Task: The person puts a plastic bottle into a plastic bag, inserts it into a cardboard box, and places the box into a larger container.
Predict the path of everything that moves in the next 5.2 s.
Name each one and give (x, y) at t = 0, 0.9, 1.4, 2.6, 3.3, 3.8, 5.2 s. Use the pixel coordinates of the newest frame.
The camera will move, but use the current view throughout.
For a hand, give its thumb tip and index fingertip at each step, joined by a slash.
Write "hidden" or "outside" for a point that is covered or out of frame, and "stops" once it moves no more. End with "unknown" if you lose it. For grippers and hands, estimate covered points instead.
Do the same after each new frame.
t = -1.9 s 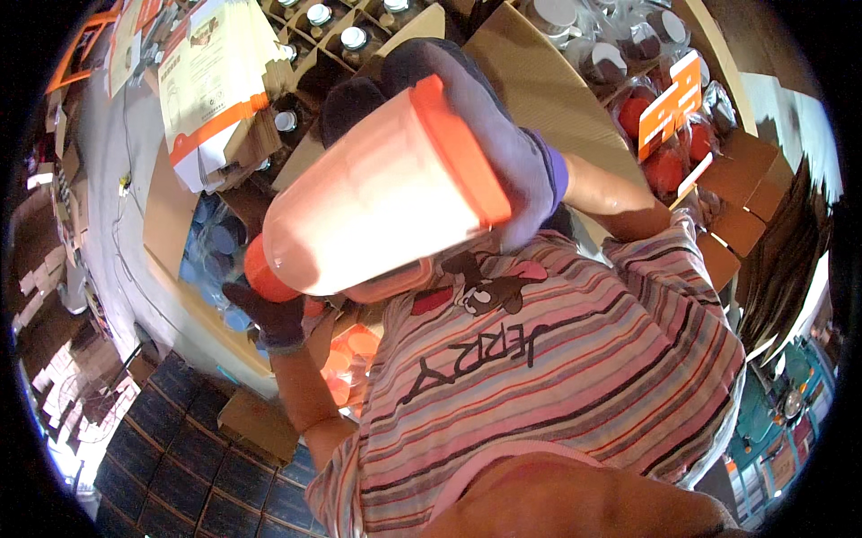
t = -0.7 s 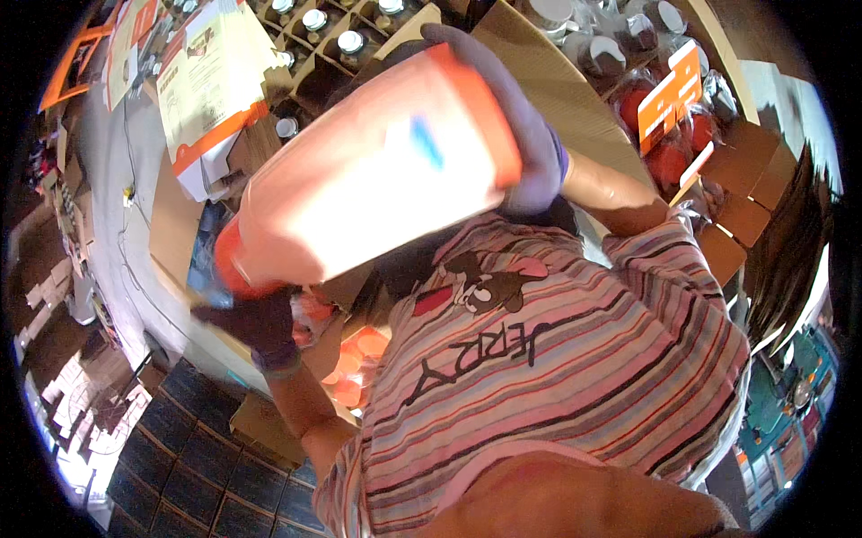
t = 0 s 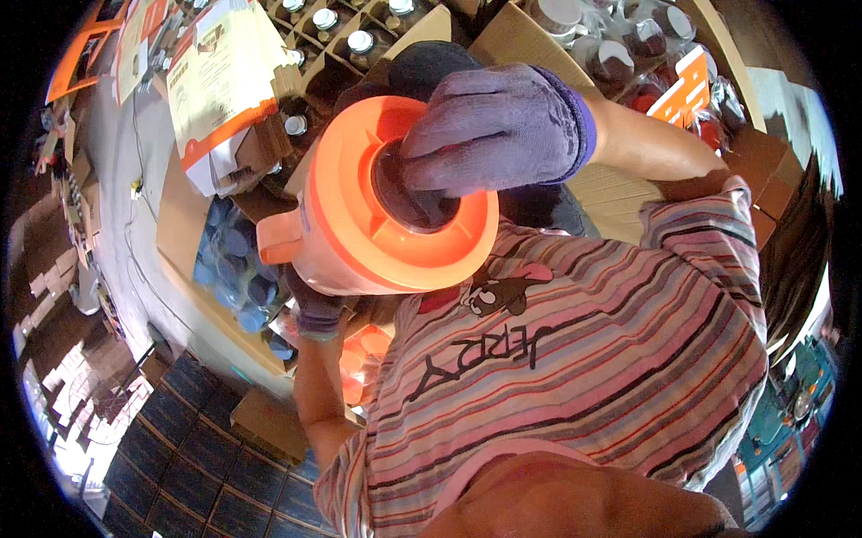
pink thermos jug with orange cap: (377, 208) (349, 184) (322, 183) (278, 244) (326, 217) (247, 267) (337, 209)
clear plastic bag: hidden (450, 217) (450, 217) (357, 168) (386, 145) (349, 143) (359, 78)
left hand: (332, 261)/(304, 234) (212, 335)/(236, 266) (230, 293)/(217, 264) (275, 333)/(259, 322) (293, 304)/(297, 280) (259, 341)/(253, 314) (284, 299)/(286, 271)
right hand: (460, 177)/(425, 171) (429, 115)/(408, 87) (415, 91)/(413, 84) (394, 194)/(394, 166) (400, 123)/(398, 104) (407, 86)/(403, 74) (379, 173)/(364, 159)

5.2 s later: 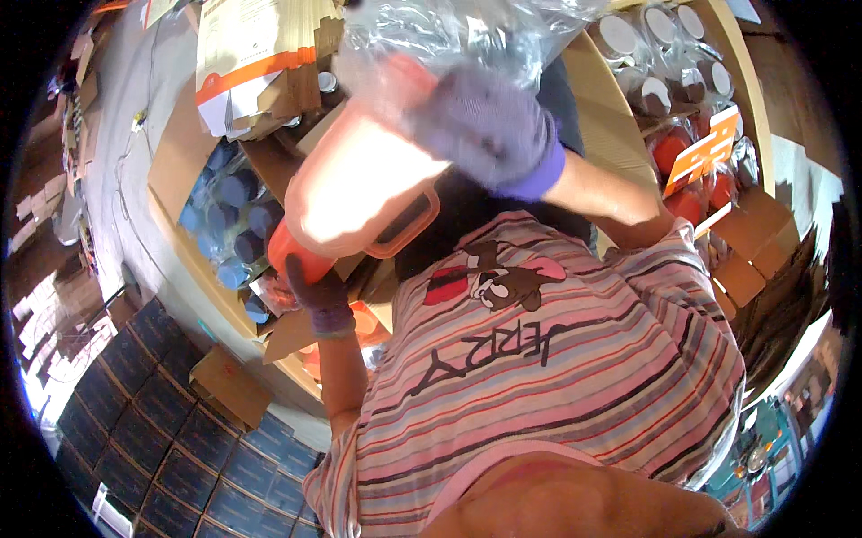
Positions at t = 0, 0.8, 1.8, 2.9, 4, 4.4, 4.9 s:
pink thermos jug with orange cap: (357, 175) (380, 86) (428, 121) (475, 124) stops
clear plastic bag: (458, 40) (416, 66) (433, 143) (470, 128) stops
white and orange product box: (256, 54) (256, 54) (256, 54) (192, 35) hidden hidden hidden
stack of flat white and orange cartons: hidden hidden hidden (190, 58) (190, 58) (190, 58) (275, 46)
left hand: (282, 259)/(287, 231) (400, 200)/(336, 173) (444, 171)/(361, 118) (188, 99)/(199, 55) unknown
right hand: (438, 142)/(426, 125) (464, 135)/(451, 126) (476, 296)/(463, 288) (266, 43)/outside unknown

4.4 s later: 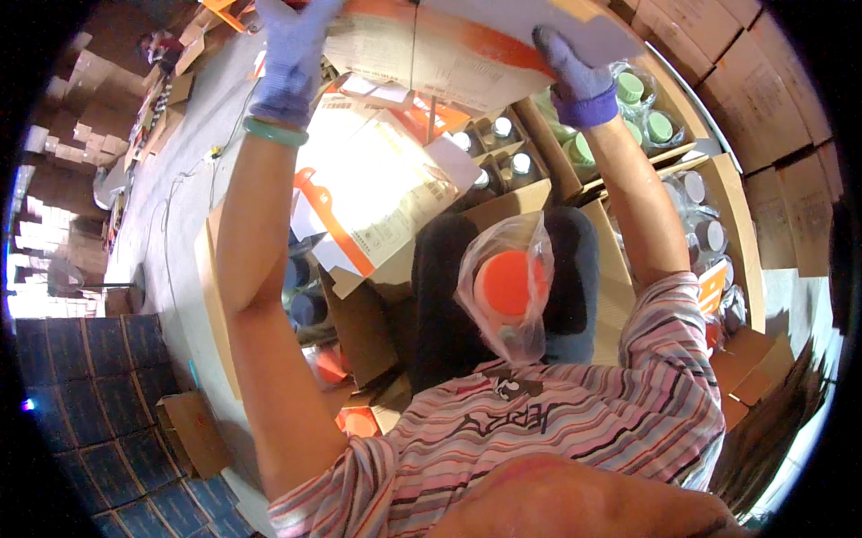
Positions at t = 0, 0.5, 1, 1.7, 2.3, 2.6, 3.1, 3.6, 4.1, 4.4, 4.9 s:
white and orange product box: (438, 47) (479, 38) (567, 50) (491, 96) (506, 77) (483, 105) (466, 118) (443, 114) (439, 106) (436, 112) (451, 116)
stack of flat white and orange cartons: (377, 182) (370, 166) (368, 167) (338, 160) stops
left hand: outside (432, 215)/(414, 163) (421, 226)/(401, 177) (403, 50)/(352, 40) (432, 83)/(391, 36) (434, 121)/(429, 85) (443, 136)/(392, 98) (433, 121)/(385, 95) (440, 113)/(405, 66) (410, 96)/(368, 76) (452, 124)/(428, 75)
right hand: (539, 35)/(529, 24) outside (637, 21)/(636, 23) (588, 86)/(590, 67) (567, 129)/(567, 71) (526, 110)/(558, 32) (507, 112)/(502, 94) (477, 123)/(452, 89) (466, 130)/(452, 101) (472, 121)/(462, 102) (484, 122)/(485, 64)

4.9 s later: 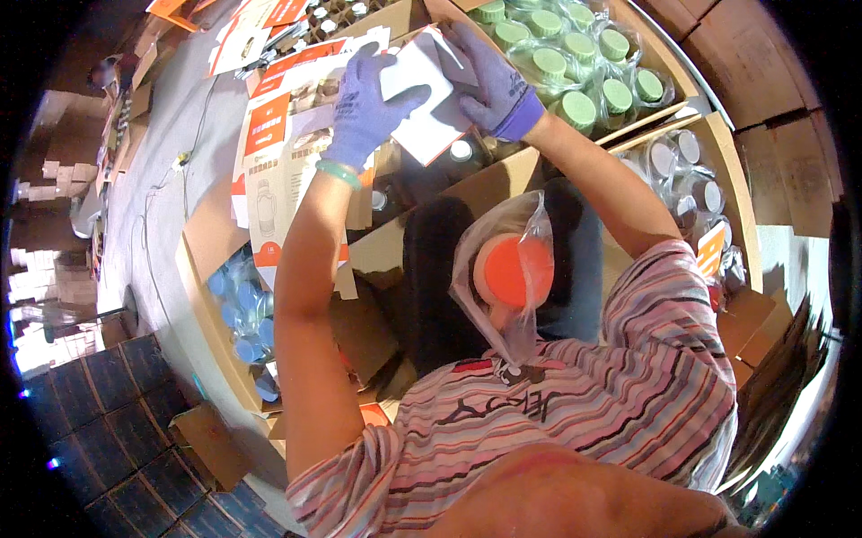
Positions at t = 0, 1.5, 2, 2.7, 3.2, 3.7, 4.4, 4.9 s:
white and orange product box: (424, 94) (477, 105) (480, 133) (457, 83) (460, 111) (445, 100) (474, 118) (465, 137)
left hand: (426, 102)/(392, 51) (468, 103)/(445, 50) (431, 154)/(424, 113) (400, 125)/(393, 103) (393, 69)/(394, 59) (344, 65)/(348, 57) (464, 139)/(459, 81) (479, 145)/(471, 98)
right hand: (462, 97)/(459, 32) (505, 96)/(510, 60) (561, 106)/(526, 104) (532, 130)/(524, 77) (468, 66)/(487, 24) (495, 84)/(496, 58) (521, 154)/(518, 114) (516, 357)/(512, 347)

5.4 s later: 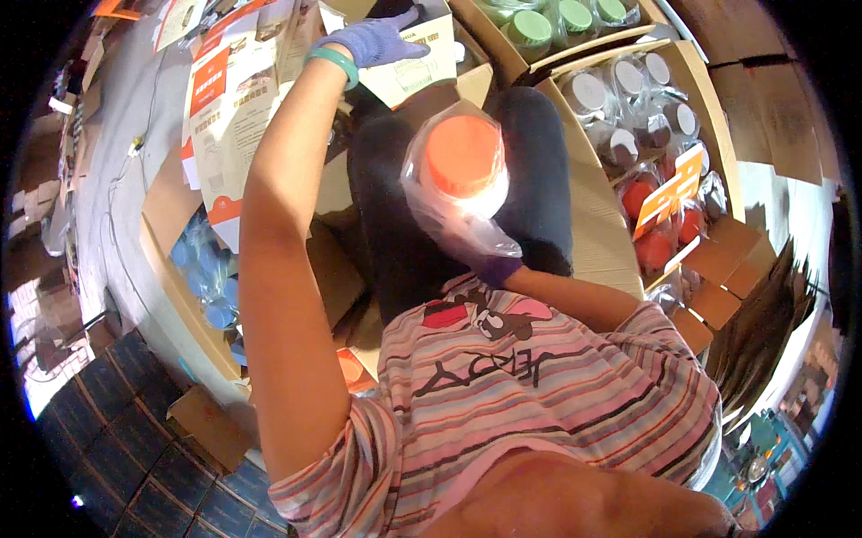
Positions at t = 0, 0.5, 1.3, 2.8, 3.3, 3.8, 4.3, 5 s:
pink thermos jug with orange cap: (462, 172) (425, 50) outside (248, 462) (235, 454) (238, 457) (242, 477) (214, 407)
clear plastic bag: (458, 186) (434, 64) outside (252, 473) (238, 464) (240, 466) (246, 481) (211, 407)
white and orange product box: (408, 56) (319, 45) (316, 95) (273, 410) (268, 414) (271, 415) (274, 426) (245, 383)
cream thermos jug with blue cap: hidden hidden (243, 352) (243, 352) (243, 352) (252, 348) (196, 369) (189, 248)
clear plastic bag: hidden hidden (244, 350) (244, 350) (244, 350) (251, 342) (191, 360) (181, 229)
left hand: (422, 53)/(410, 12) (418, 55)/(413, 16) (430, 25)/(429, 26) (247, 442)/(245, 450) (258, 445)/(249, 452) (262, 446)/(253, 452) (257, 458)/(245, 465) (234, 362)/(219, 368)
right hand: (453, 237)/(449, 224) outside outside (255, 261)/(228, 255) (248, 331)/(240, 332) (251, 324)/(250, 320) (163, 317)/(163, 311) (149, 142)/(149, 137)

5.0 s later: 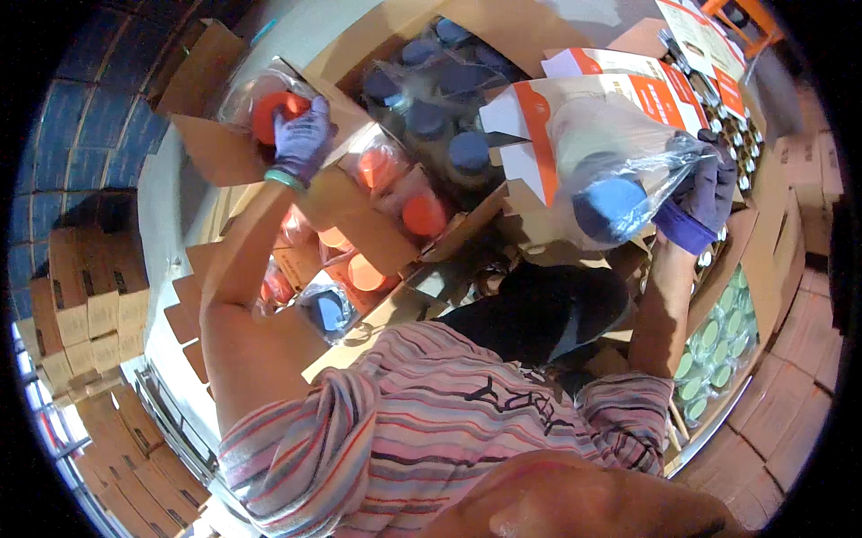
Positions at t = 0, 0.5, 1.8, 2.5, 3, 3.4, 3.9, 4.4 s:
pink thermos jug with orange cap: (279, 118) (345, 127) (371, 152) stops
clear plastic bag: (263, 101) (339, 116) (424, 206) (424, 206) hidden hidden hidden hidden
white and orange product box: (296, 134) (340, 140) (366, 159) stops
cream thermos jug with blue cap: (603, 175) (634, 272) (691, 399) (680, 382) (669, 382) (631, 326) (622, 336) (638, 398)
clear plastic bag: (626, 172) (651, 265) (656, 405) (633, 409) (683, 387) (578, 357) (612, 425) (612, 425)
left hand: (336, 127)/(321, 105) (373, 141)/(365, 118) (635, 388)/(668, 345) (668, 293)/(663, 270) (619, 336)/(668, 285) (579, 273)/(601, 205) (574, 267)/(580, 261) (590, 357)/(622, 308)
right hand: (709, 154)/(705, 141) (757, 283)/(756, 253) (622, 401)/(667, 401) (633, 397)/(647, 399) (620, 387)/(636, 384) (548, 377)/(553, 363) (624, 438)/(686, 409) (594, 427)/(660, 402)

